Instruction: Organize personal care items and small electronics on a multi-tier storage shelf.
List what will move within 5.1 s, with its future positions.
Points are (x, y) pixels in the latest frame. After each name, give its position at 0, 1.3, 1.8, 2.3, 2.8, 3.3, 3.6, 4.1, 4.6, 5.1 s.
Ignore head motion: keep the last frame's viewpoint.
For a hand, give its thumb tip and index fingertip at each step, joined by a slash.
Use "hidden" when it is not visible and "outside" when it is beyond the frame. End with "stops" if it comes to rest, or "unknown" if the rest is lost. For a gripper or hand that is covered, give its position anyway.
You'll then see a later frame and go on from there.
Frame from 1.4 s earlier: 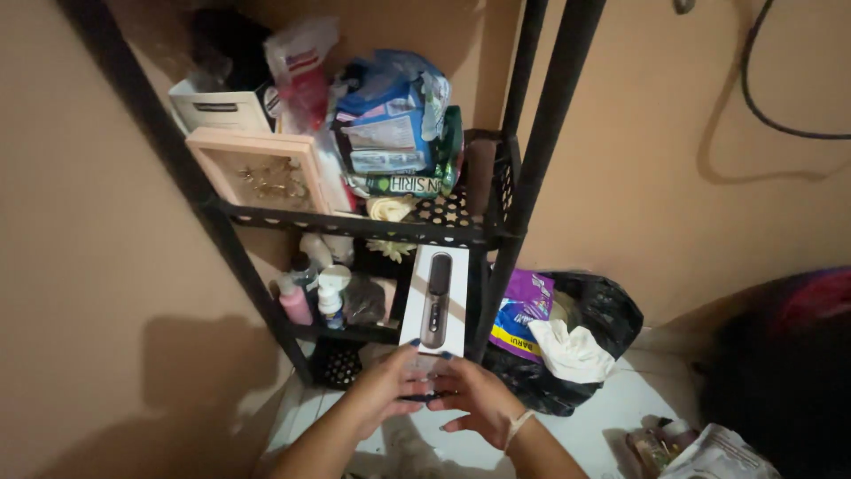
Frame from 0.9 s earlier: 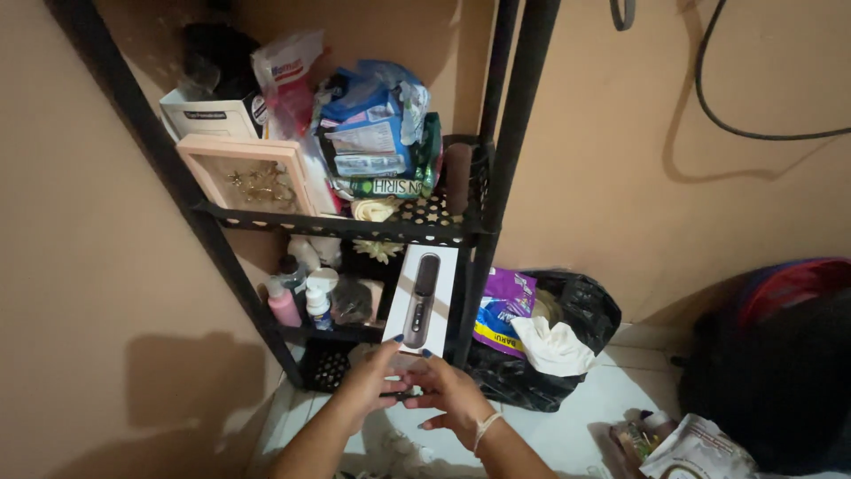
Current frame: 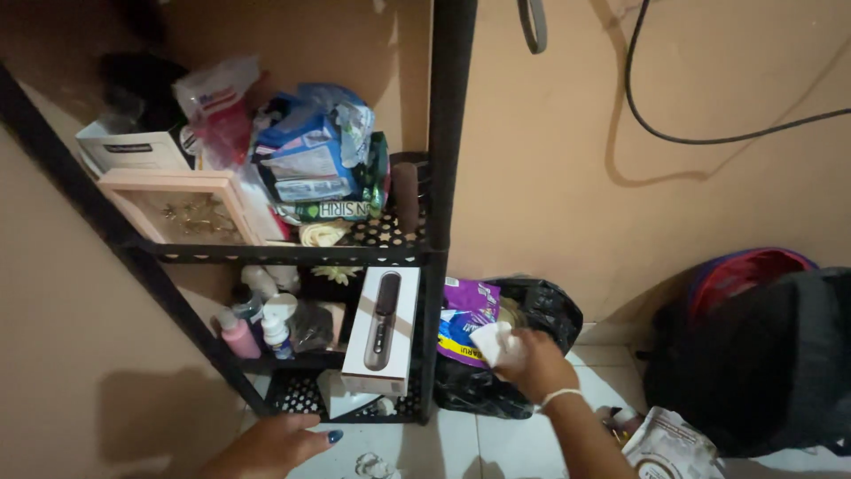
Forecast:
purple Relaxa candy bag: (465, 319) (512, 316) (466, 359) (431, 376) (437, 379) (458, 410) (458, 402) (470, 376) (481, 434) outside
white tissue: (495, 343) (575, 270) (551, 293) (518, 316) (518, 313) (504, 356) (512, 343) (610, 373) outside outside
left hand: (322, 440)/(316, 426) (452, 439)/(426, 374) (461, 408)/(449, 364) (417, 420)/(409, 383) (424, 426)/(411, 390) (441, 437)/(424, 390) (396, 401)/(416, 403) (388, 402)/(419, 396) (458, 452)/(463, 432) (430, 443)/(446, 438)
right hand: (502, 363)/(513, 331) (564, 277)/(557, 265) (531, 306)/(518, 306) (491, 329)/(497, 305) (492, 324)/(494, 316) (483, 370)/(500, 367) (489, 341)/(495, 361) (572, 362)/(579, 352) (510, 434)/(499, 427) (512, 477)/(475, 446)

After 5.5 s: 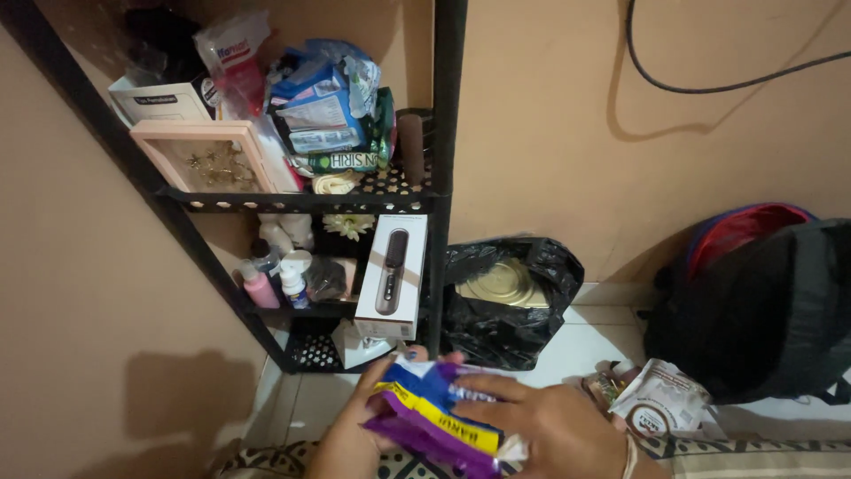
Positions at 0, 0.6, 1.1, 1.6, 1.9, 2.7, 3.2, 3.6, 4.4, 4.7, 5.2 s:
purple Relaxa candy bag: (439, 415) (492, 387) (592, 241) (523, 306) (504, 295) (512, 265) (522, 265) (506, 271) stops
white tissue: (512, 451) (586, 442) (628, 319) (585, 325) (557, 330) hidden hidden (594, 315) (540, 265) (515, 243) (502, 257)
black plastic bag: (509, 303) (509, 303) (509, 303) (536, 258) (569, 223) (590, 220) (616, 209) (661, 155) (589, 215) (577, 206) (542, 239)
left hand: (410, 346)/(441, 356) (471, 380)/(471, 360) (462, 323)/(453, 345) (453, 342)/(443, 342) (493, 348)/(474, 358) (473, 254)/(467, 260) (526, 224)/(524, 223) (530, 271)/(480, 220) (510, 300)/(506, 267) (510, 299)/(509, 270) (513, 304)/(507, 296)
right hand: (497, 461)/(460, 414) (526, 371)/(511, 370) (609, 267)/(602, 284) (542, 298)/(549, 307) (520, 289)/(525, 297) (529, 262)/(529, 245) (509, 302)/(500, 293) (578, 301)/(589, 314) (563, 303)/(569, 274) (515, 244)/(510, 238) (459, 242)/(459, 247)

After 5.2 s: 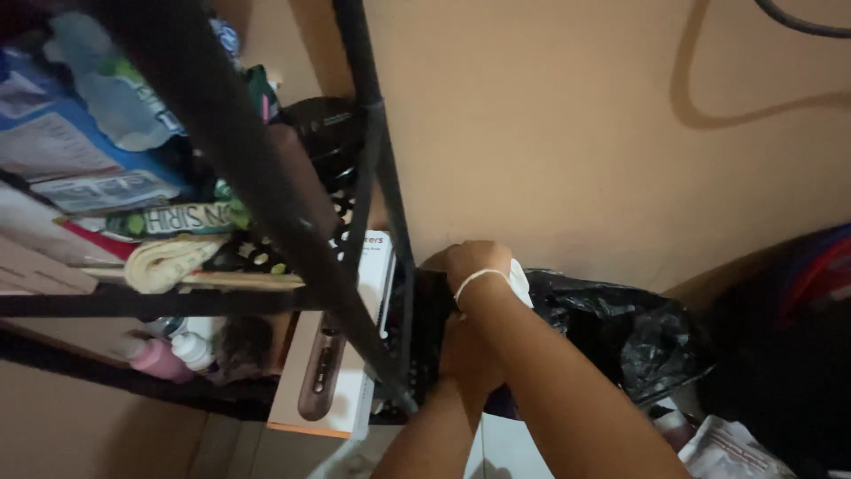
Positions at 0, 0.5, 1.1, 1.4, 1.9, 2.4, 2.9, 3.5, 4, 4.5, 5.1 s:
white tissue: (519, 283) (531, 289) (639, 251) (649, 278) (663, 317) (674, 348) (683, 226) (573, 325) (570, 375) (600, 389) (530, 342)
black plastic bag: (572, 339) (567, 340) (542, 350) (547, 357) (569, 361) (538, 356) (549, 339) (519, 350) (524, 355) (516, 358) (515, 362)
small thin dark stick: hidden (440, 274) (590, 236) (540, 338) hidden hidden hidden hidden hidden hidden hidden
left hand: (532, 345)/(525, 329) (523, 340)/(512, 318) (514, 342)/(505, 313) (470, 345)/(463, 319) (447, 345)/(478, 350) (452, 284)/(461, 316) (551, 359)/(525, 306) (526, 316)/(514, 300) (493, 300)/(504, 296) (439, 282)/(475, 281) (475, 281)/(497, 299)
right hand: (461, 262)/(462, 267) (468, 292)/(473, 283) (588, 244)/(581, 236) (591, 356)/(569, 341) (492, 362)/(504, 360) (636, 345)/(679, 311) (664, 218)/(655, 235) (533, 351)/(556, 267) (556, 298)/(541, 293) (522, 325)/(528, 324) (511, 343)/(514, 312)

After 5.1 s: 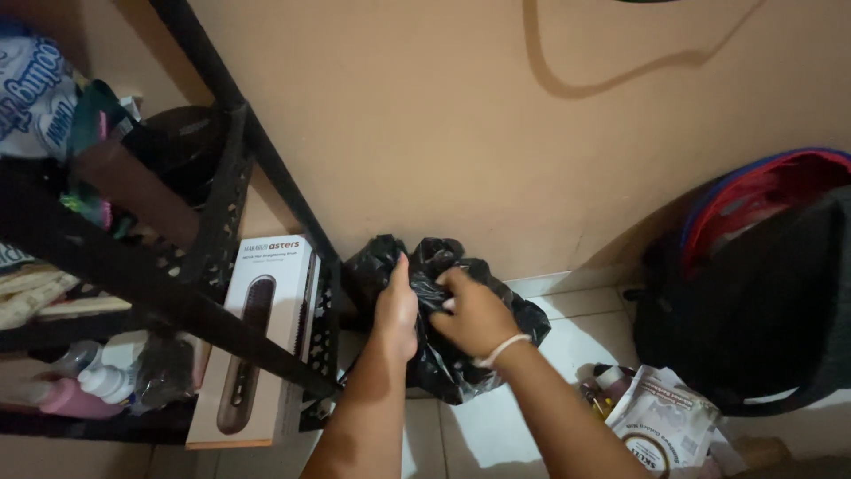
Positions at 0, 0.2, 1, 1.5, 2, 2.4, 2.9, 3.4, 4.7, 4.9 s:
white tissue: (452, 305) (480, 341) (533, 331) (526, 302) (500, 321) (500, 308) (491, 301) (572, 294) hidden hidden
black plastic bag: (445, 326) (445, 327) (436, 328) (437, 336) (454, 331) (456, 334) (452, 326) (447, 319) (455, 298) (453, 298)
left hand: (401, 256)/(429, 271) (415, 254)/(429, 264) (422, 267)/(406, 269) (438, 302)/(416, 263) (424, 315)/(410, 294) (422, 319)/(426, 305) (435, 322)/(441, 285) (369, 347)/(388, 357) (467, 322)/(436, 271) (465, 322)/(433, 273)
right hand: (433, 308)/(435, 279) (439, 267)/(438, 266) (427, 317)/(429, 281) (437, 296)/(422, 282) (445, 310)/(450, 307) (454, 299)/(448, 302) (450, 275)/(450, 290) (484, 244)/(499, 252) (469, 287)/(490, 245) (467, 285)/(477, 257)

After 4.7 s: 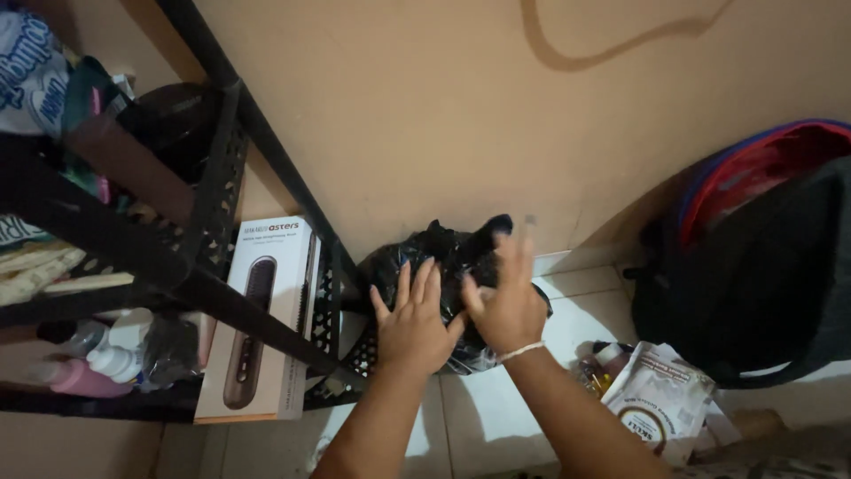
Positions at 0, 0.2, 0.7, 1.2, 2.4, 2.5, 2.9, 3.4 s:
white tissue: hidden hidden (520, 325) (495, 292) outside outside outside outside
black plastic bag: (452, 293) (451, 293) (437, 301) (390, 298) (256, 465) stops
black multi-tier shelf: (100, 299) (100, 299) (100, 299) (100, 299) outside outside outside outside
left hand: (465, 316)/(432, 266) (463, 316)/(429, 268) (451, 335)/(427, 276) (250, 445)/(281, 388) unknown
right hand: (466, 282)/(487, 238) (464, 279)/(473, 250) (424, 282)/(424, 262) (399, 276)/(411, 241) unknown

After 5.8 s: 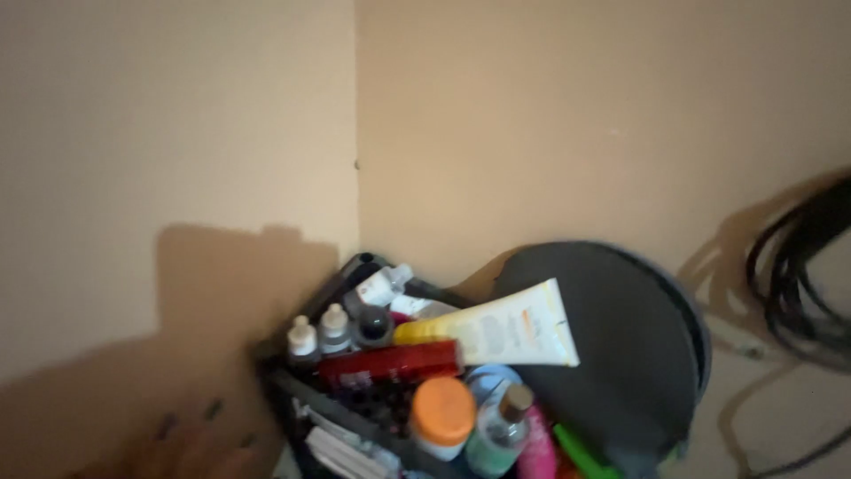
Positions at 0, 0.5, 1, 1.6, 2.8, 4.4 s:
round black pouch: (612, 349) (612, 349) (612, 349) (612, 349) (610, 371) outside
black multi-tier shelf: (399, 439) outside outside outside outside outside

